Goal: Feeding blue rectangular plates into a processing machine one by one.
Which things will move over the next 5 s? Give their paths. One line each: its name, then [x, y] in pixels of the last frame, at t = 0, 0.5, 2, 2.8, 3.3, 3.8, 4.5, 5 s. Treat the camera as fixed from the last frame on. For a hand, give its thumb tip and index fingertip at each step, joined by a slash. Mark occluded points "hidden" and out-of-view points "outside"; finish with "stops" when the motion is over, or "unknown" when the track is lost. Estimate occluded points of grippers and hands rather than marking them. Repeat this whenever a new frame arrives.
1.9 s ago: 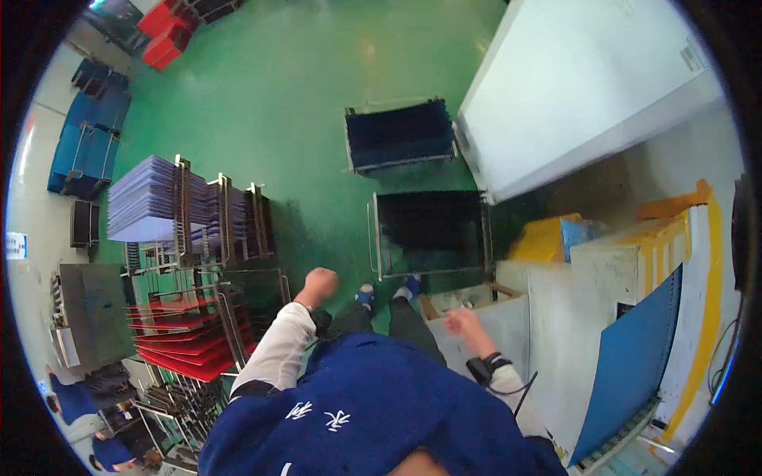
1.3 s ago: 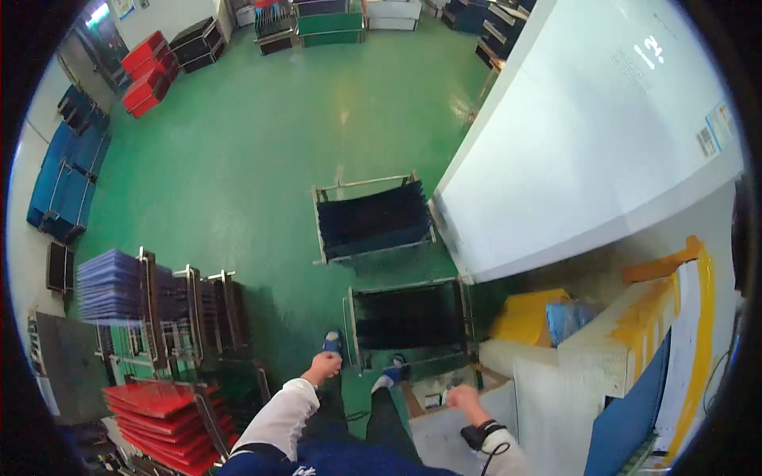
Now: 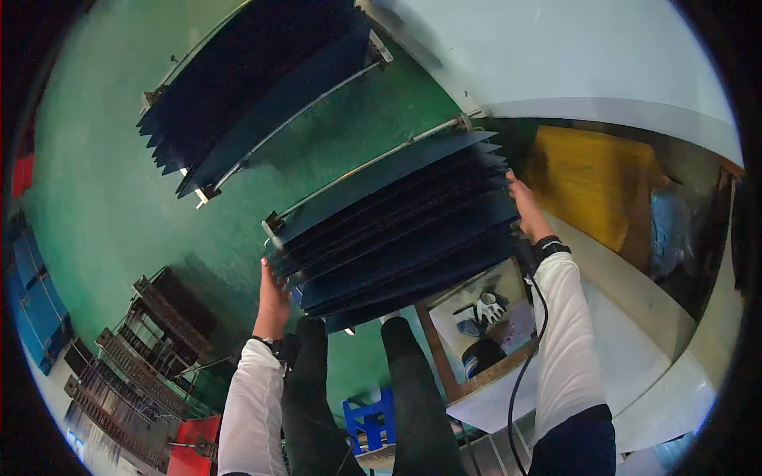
metal rack of dark blue plates: [393, 228] [393, 231] [433, 447] [527, 434] [541, 420] [547, 417] stops
left hand: [263, 261]/[274, 262] [272, 253]/[282, 248] outside/[230, 468] [569, 453]/[549, 423] [589, 415]/[570, 387] [507, 460]/[488, 431] outside/[418, 459] outside/[450, 468]
right hand: [510, 171]/[504, 180] [512, 201]/[503, 189] [555, 424]/[550, 418] [552, 440]/[543, 435] [557, 430]/[548, 426] outside/[572, 475] [530, 472]/[540, 467] [536, 465]/[541, 462]

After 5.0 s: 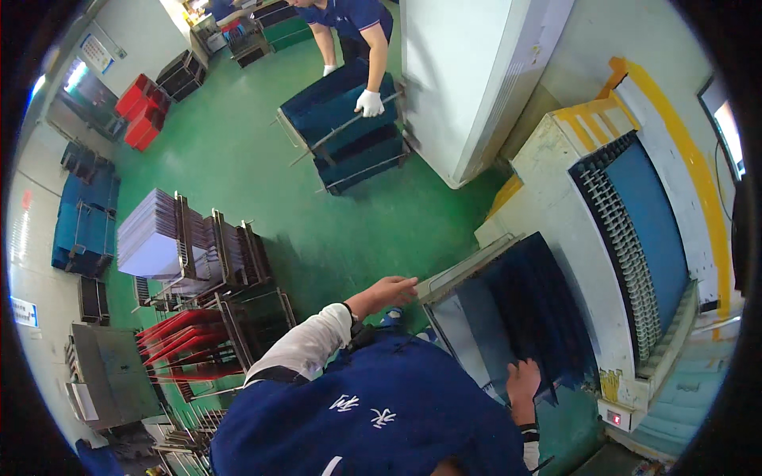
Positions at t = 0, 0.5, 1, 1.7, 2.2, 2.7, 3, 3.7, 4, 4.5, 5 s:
blue rectangular plate: [488, 327] [494, 332] [568, 304] [590, 307] [618, 287] [632, 280] [641, 277] [651, 275] [653, 272] [654, 266] [643, 260]
left hand: [413, 280]/[414, 286] [422, 280]/[423, 288] [445, 299]/[449, 301] [448, 302]/[447, 305] [423, 287]/[422, 291] [387, 293]/[387, 294] [376, 294]/[375, 296] [385, 295]/[383, 299] [385, 298]/[384, 302] [383, 302]/[383, 306] [390, 301]/[388, 308]
right hand: [511, 367]/[518, 368] [533, 369]/[541, 369] [601, 379]/[603, 368] [604, 367]/[602, 359] [594, 334]/[592, 330] [598, 314]/[596, 312] [604, 307]/[601, 306] [606, 297]/[600, 295] [608, 292]/[599, 289] [610, 291]/[603, 288] [615, 286]/[603, 283]

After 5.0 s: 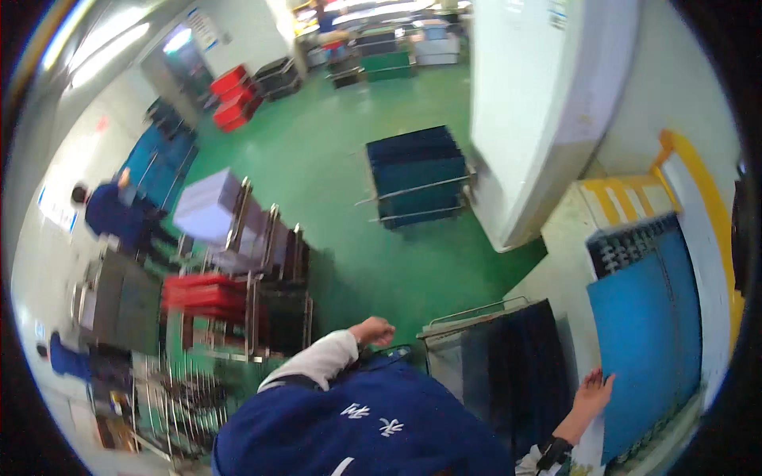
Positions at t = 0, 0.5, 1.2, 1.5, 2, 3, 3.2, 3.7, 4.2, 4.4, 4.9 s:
left hand: [394, 330]/[390, 336] [392, 333]/[388, 337] [396, 333]/[393, 336] [391, 326]/[385, 328] [369, 323]/[366, 325] [363, 322]/[362, 325] [358, 320]/[357, 324] [362, 321]/[357, 324] [361, 323]/[359, 327] stops
right hand: [614, 373]/[603, 369] [518, 379]/[521, 370] [486, 406]/[496, 384] [485, 406]/[502, 387] [478, 402]/[493, 397] [504, 404]/[519, 406] [502, 404]/[516, 407] [498, 406]/[511, 410] stops

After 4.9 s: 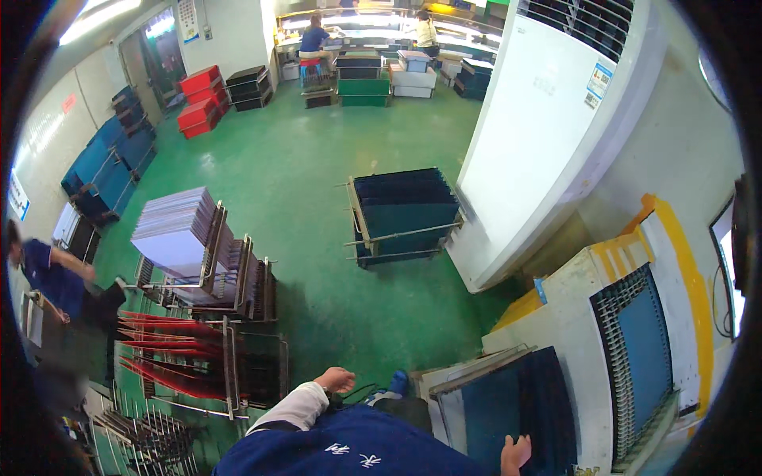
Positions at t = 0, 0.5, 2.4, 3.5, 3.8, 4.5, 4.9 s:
left hand: [355, 375]/[354, 378] [363, 372]/[362, 375] [356, 368]/[355, 371] [354, 369]/[355, 372] [352, 372]/[352, 375] [384, 380]/[383, 382] [383, 383]/[382, 386]
right hand: [508, 440]/[519, 440] [506, 442]/[516, 443] [508, 438]/[518, 438] [508, 438]/[519, 438] [508, 437]/[518, 439] [494, 443]/[501, 445] [511, 442]/[516, 445]

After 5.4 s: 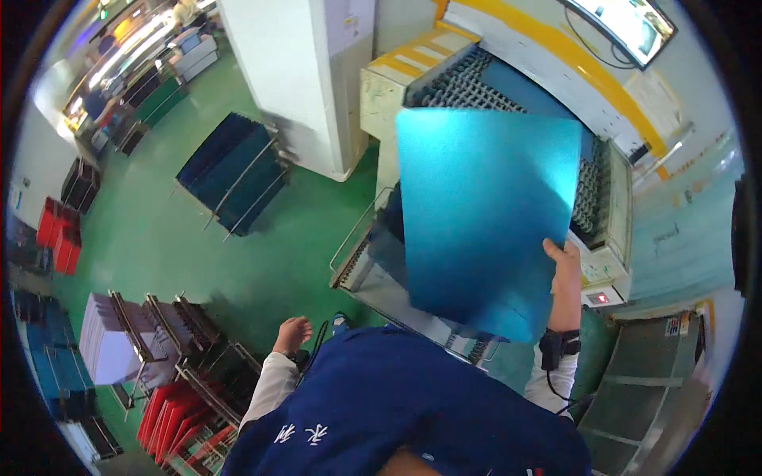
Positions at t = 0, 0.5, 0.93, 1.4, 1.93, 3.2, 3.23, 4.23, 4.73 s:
blue rectangular plate: [486, 217] [529, 164] [526, 153] [529, 151] [522, 135] stops
right hand: [544, 241]/[542, 240] [548, 213]/[548, 212] [521, 196]/[512, 198] [521, 189]/[511, 189] [522, 178]/[508, 179] [434, 277]/[440, 270] stops

